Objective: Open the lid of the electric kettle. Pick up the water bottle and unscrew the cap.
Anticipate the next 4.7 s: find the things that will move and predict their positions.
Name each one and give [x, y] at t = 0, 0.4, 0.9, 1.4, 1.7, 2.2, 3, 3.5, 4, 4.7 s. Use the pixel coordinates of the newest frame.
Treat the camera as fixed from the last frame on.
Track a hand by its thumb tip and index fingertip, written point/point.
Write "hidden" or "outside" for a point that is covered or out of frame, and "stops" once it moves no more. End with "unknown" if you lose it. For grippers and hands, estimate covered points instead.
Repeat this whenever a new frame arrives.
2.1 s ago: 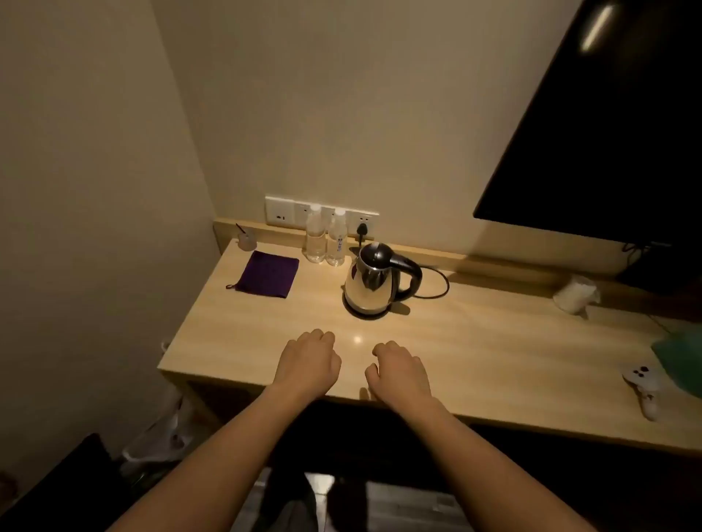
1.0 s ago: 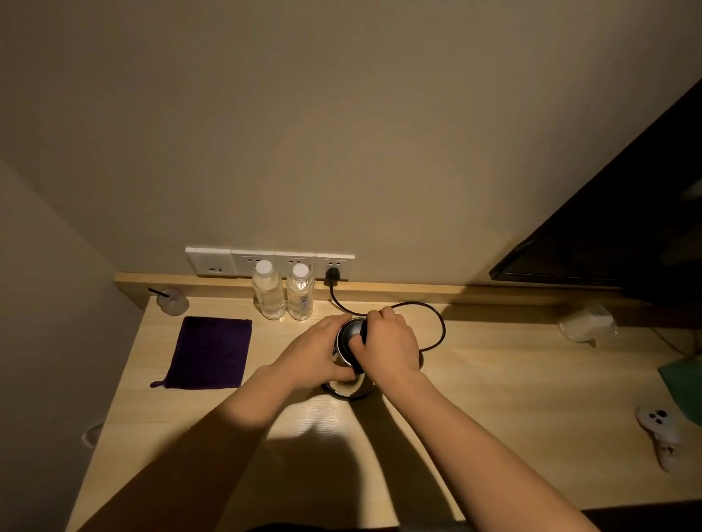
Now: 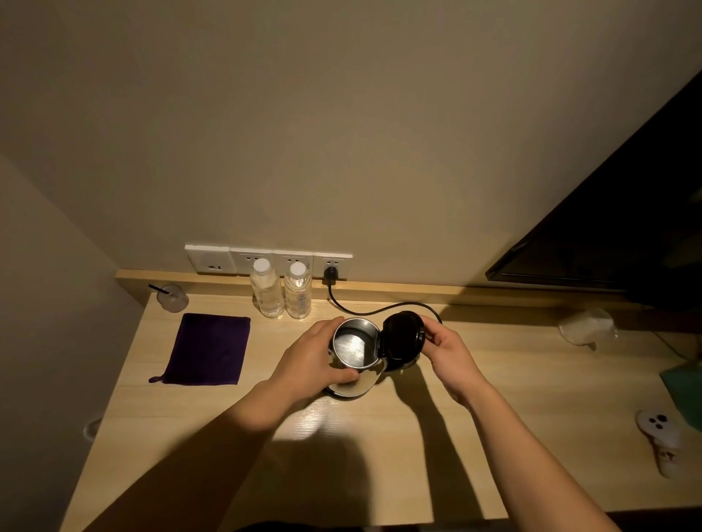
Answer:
clear plastic water bottle: [267, 292] [267, 292] [267, 292] [262, 297] [245, 312] [257, 320] [262, 344] [263, 336] [270, 334] [273, 334]
white bottle cap: [261, 264] [261, 264] [261, 264] [262, 276] [237, 270] [241, 285] [246, 314] [247, 309] [214, 331] [215, 340]
left hand: [359, 375]/[346, 315] [353, 371]/[333, 308] [262, 269]/[257, 241] [259, 281]/[254, 273] [251, 280]/[229, 274] [256, 281]/[218, 290] [276, 323]/[256, 287] [247, 319]/[251, 298] [221, 341]/[214, 320] [218, 350]/[210, 325]
right hand: [406, 336]/[397, 315] [451, 317]/[443, 304] [275, 290]/[280, 274] [260, 293]/[266, 278] [225, 328]/[241, 279] [221, 329]/[241, 301] [232, 353]/[252, 316] [232, 346]/[251, 309] [233, 341]/[257, 310] [236, 343]/[258, 316]

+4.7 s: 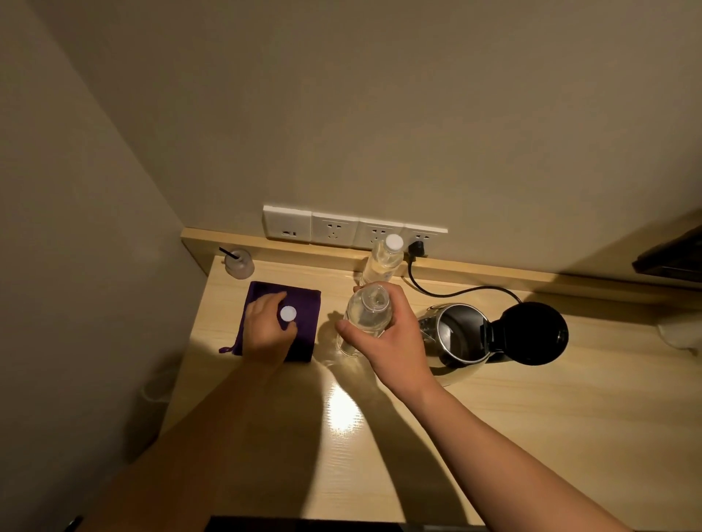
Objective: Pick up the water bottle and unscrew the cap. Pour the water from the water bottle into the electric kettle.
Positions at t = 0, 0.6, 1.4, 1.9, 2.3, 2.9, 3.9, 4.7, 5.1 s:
clear plastic water bottle: [366, 315] [398, 343] [441, 379] [431, 375] [430, 375] [418, 378] [429, 386] [424, 382] [419, 381]
left hand: [292, 324]/[282, 297] [403, 362]/[378, 318] [433, 402]/[428, 357] [421, 401]/[411, 359] [415, 396]/[410, 364] [406, 383]/[405, 367] [418, 393]/[399, 368] [410, 387]/[398, 368] [403, 385]/[393, 367]
right hand: [340, 325]/[363, 295] [362, 351]/[387, 307] [520, 395]/[519, 382] [426, 402]/[463, 382] stops

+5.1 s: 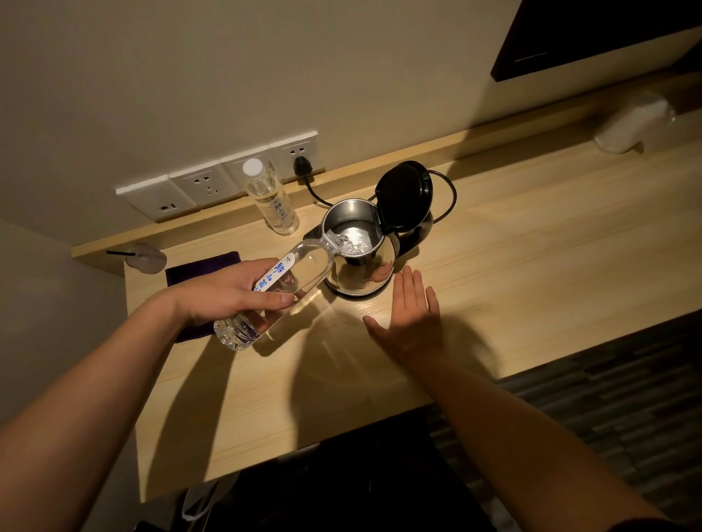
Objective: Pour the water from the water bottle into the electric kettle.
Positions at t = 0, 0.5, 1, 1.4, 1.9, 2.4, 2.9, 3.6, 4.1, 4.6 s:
clear plastic water bottle: [275, 291] [275, 290] [272, 288] [271, 286] [268, 283] [265, 281] [262, 278] [258, 277] [257, 274] [255, 271]
left hand: [291, 302]/[291, 289] [292, 303]/[291, 291] [293, 298]/[293, 288] [289, 293]/[289, 286] [286, 291]/[283, 286] [283, 288]/[284, 283] [280, 283]/[282, 278] [273, 281]/[275, 273] stops

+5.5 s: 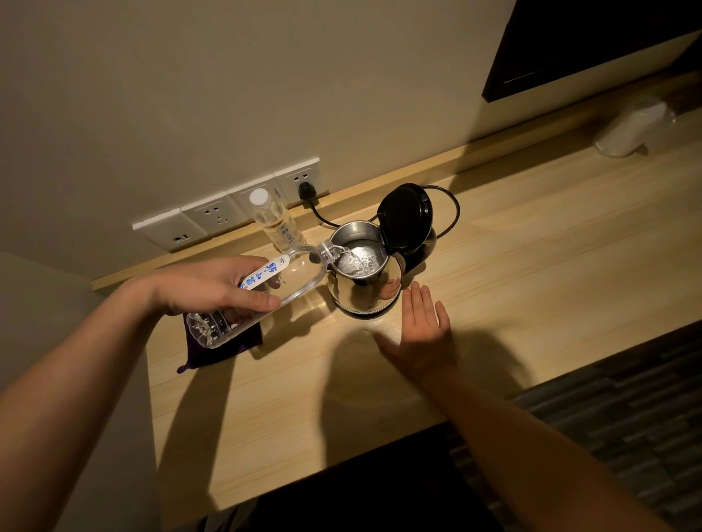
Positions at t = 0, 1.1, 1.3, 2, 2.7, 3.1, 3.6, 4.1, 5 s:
clear plastic water bottle: [260, 293] [254, 291] [255, 291] [254, 286] [252, 280] [250, 276] [253, 269] [255, 261] [268, 251]
left hand: [278, 303]/[280, 290] [274, 305]/[266, 293] [276, 303]/[265, 292] [277, 302]/[268, 290] [272, 295]/[268, 283] [273, 290]/[263, 280] [271, 283]/[264, 273] [274, 277]/[265, 267] [291, 275]/[269, 260]

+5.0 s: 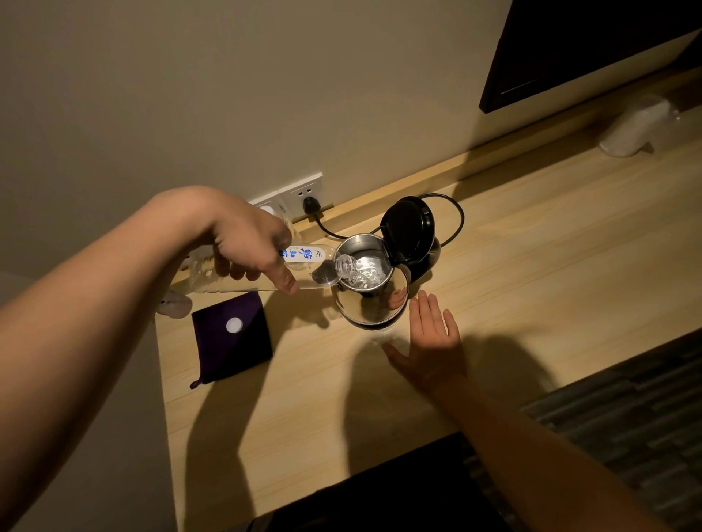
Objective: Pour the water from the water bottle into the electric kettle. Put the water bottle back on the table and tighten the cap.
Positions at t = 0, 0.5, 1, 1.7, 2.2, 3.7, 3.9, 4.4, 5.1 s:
clear plastic water bottle: [274, 269] [279, 266] [312, 255] [266, 316] [254, 330] [250, 364] [250, 362] [222, 330] [235, 323]
white bottle cap: [234, 326] [234, 326] [234, 326] [234, 326] [234, 326] hidden hidden [153, 280] [168, 271]
left hand: [298, 292]/[275, 276] [299, 292]/[273, 272] [316, 279]/[304, 262] [288, 330]/[281, 301] [282, 351]/[254, 312] [194, 269]/[197, 287] [207, 271]/[206, 282] [181, 267]/[156, 262] [185, 257]/[166, 275]
right hand: [385, 338]/[422, 303] [386, 337]/[422, 305] [388, 342]/[421, 303] [377, 341]/[393, 334] [227, 333]/[232, 292] [211, 358]/[208, 335] [212, 354]/[201, 341] [184, 323]/[175, 289] [187, 317]/[187, 291]

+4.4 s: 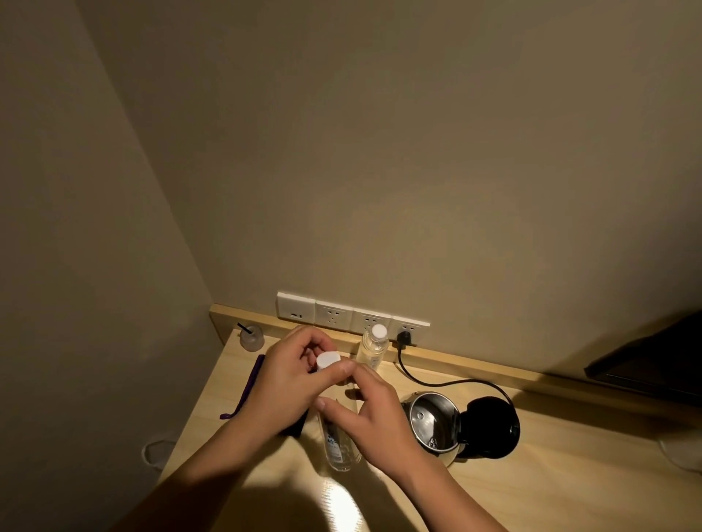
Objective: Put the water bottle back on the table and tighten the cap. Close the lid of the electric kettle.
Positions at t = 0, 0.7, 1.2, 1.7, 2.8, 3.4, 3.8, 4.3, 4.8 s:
black hinged kettle lid: [491, 427] [491, 427] [491, 427] [491, 427] [491, 427] [455, 418] [430, 423] [430, 423] [441, 423]
clear plastic water bottle: [338, 420] [345, 418] [333, 402] [330, 357] [338, 346] stops
white bottle cap: [328, 360] [334, 355] [337, 357] [329, 331] [342, 324] stops
left hand: [348, 362]/[337, 349] [350, 354]/[328, 355] [344, 364]/[340, 354] [337, 339]/[333, 327] [353, 416]/[339, 370] [418, 473]/[407, 391] [419, 471]/[409, 392] [404, 465]/[389, 390] [258, 387]/[238, 389]
right hand: [319, 397]/[324, 366] [322, 393]/[329, 372] [328, 390]/[325, 353] [339, 393]/[357, 362] [512, 434]/[533, 387] [451, 446]/[450, 380] [427, 443]/[416, 385] [423, 444]/[417, 383] [309, 399]/[318, 403]

